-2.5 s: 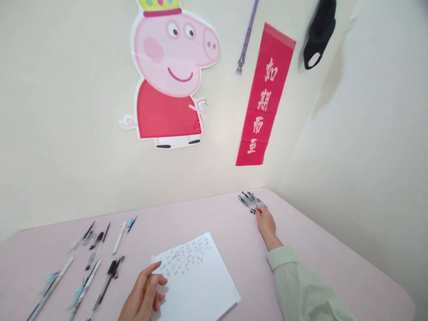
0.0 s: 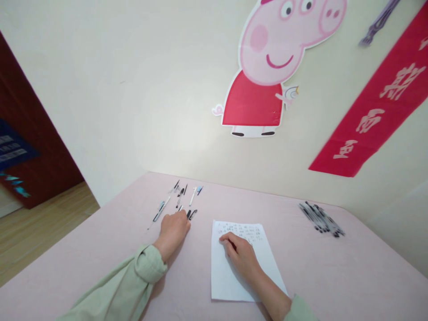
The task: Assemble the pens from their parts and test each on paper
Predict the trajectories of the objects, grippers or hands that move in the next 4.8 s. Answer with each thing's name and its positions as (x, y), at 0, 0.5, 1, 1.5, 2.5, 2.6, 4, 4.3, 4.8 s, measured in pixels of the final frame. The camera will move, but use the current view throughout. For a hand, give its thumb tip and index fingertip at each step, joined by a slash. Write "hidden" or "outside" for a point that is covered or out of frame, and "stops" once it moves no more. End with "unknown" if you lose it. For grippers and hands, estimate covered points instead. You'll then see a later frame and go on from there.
clear pen barrel with black grip: (188, 216) (205, 234) (229, 241) (238, 252) (238, 252) (238, 252) (238, 252) (238, 252) (237, 246)
thin black ink refill: hidden (204, 234) (226, 239) (234, 239) (234, 241) (234, 240) (228, 235) (227, 234) (225, 232)
left hand: (185, 220)/(184, 222) (206, 227)/(203, 231) (226, 237)/(222, 243) (218, 232)/(218, 234) (209, 231)/(207, 234) (210, 232)/(208, 234) (225, 228)/(223, 228) (227, 229)/(224, 230) (221, 223)/(219, 222)
right hand: (228, 242)/(220, 243) (227, 239)/(220, 240) (227, 234)/(226, 240) (233, 228)/(235, 235) (232, 230)/(233, 234) (232, 230)/(233, 234) (227, 235)/(228, 240) (227, 235)/(229, 240) (238, 227)/(237, 232)

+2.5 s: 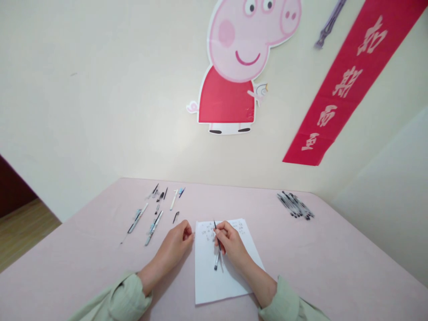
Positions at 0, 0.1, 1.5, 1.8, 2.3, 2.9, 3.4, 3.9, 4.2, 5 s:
clear pen barrel with black grip: (218, 254) (218, 254) (218, 254) (218, 254) (214, 248) (224, 238) (224, 232) stops
thin black ink refill: (217, 240) (218, 240) (211, 235) (210, 235) (208, 233) (199, 222) (194, 218) stops
left hand: (192, 235)/(190, 237) (193, 236)/(191, 238) (208, 228)/(206, 229) (210, 230)/(207, 231) (204, 224)/(201, 224) (193, 218)/(191, 216) (186, 215)/(184, 214) stops
right hand: (215, 229)/(217, 233) (214, 229)/(216, 233) (210, 236)/(212, 240) (210, 236)/(212, 240) (221, 226)/(221, 231) (229, 244)/(224, 243) (230, 236)/(223, 233) stops

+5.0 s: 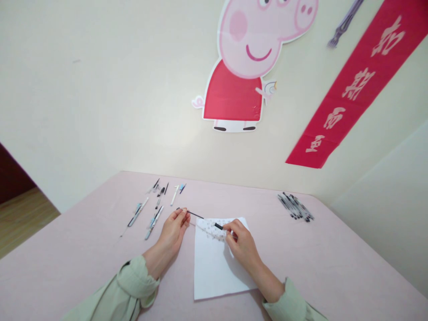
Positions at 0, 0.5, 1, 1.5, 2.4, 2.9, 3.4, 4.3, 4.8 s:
clear pen barrel with black grip: (226, 230) (219, 233) (219, 232) (218, 230) (215, 230) (216, 232) (213, 233) (226, 224) (244, 223)
thin black ink refill: (195, 214) (209, 224) (216, 229) (216, 229) (215, 230) (215, 231) (212, 232) hidden hidden
left hand: (187, 210)/(184, 211) (205, 221)/(202, 220) (207, 222)/(208, 221) (205, 220)/(206, 220) (204, 219)/(204, 219) (202, 219)/(203, 218) (202, 218)/(205, 220) (208, 222)/(215, 226) (207, 232)/(208, 236)
right hand: (229, 233)/(222, 232) (223, 237)/(221, 234) (222, 237)/(220, 235) (220, 235)/(217, 232) (220, 234)/(217, 240) (218, 237)/(218, 239) (216, 239)/(217, 244) (226, 224)/(221, 221) (237, 216)/(233, 220)

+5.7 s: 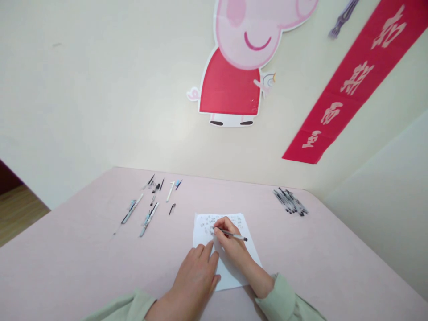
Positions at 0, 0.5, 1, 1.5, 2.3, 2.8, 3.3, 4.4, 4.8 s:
clear pen barrel with black grip: (231, 235) (237, 229) (231, 227) (231, 227) (230, 227) (230, 227) (232, 226) stops
left hand: (215, 275)/(217, 259) (222, 285)/(222, 256) (218, 270)/(218, 254) stops
right hand: (216, 230)/(216, 229) (221, 222)/(220, 224) (218, 228)/(219, 230) (218, 229)/(219, 231) (218, 229)/(218, 232) (219, 229)/(220, 231) (220, 229)/(220, 231) stops

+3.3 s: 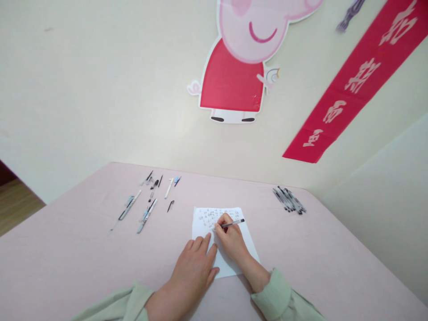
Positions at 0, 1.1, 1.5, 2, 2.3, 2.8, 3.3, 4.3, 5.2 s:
left hand: (214, 266)/(215, 250) (214, 266)/(215, 250) (214, 266)/(216, 250) (214, 267)/(215, 249) (214, 267)/(215, 249) (214, 268)/(215, 250) (214, 267)/(216, 249) (173, 208)/(177, 209) (190, 223)/(196, 224)
right hand: (218, 226)/(219, 229) (219, 227)/(220, 229) (221, 225)/(223, 228) (221, 219)/(221, 225) (220, 223)/(220, 227) (222, 225)/(222, 229) (222, 225)/(223, 229) (220, 219)/(218, 222) (222, 217)/(221, 216)

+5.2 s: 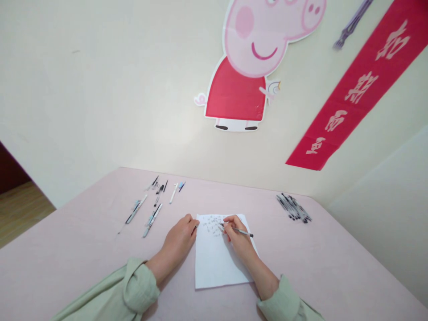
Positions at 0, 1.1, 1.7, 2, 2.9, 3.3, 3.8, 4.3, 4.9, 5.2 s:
clear pen barrel with black grip: (239, 231) (222, 226) stops
right hand: (226, 223)/(224, 222) (210, 226)/(212, 229) stops

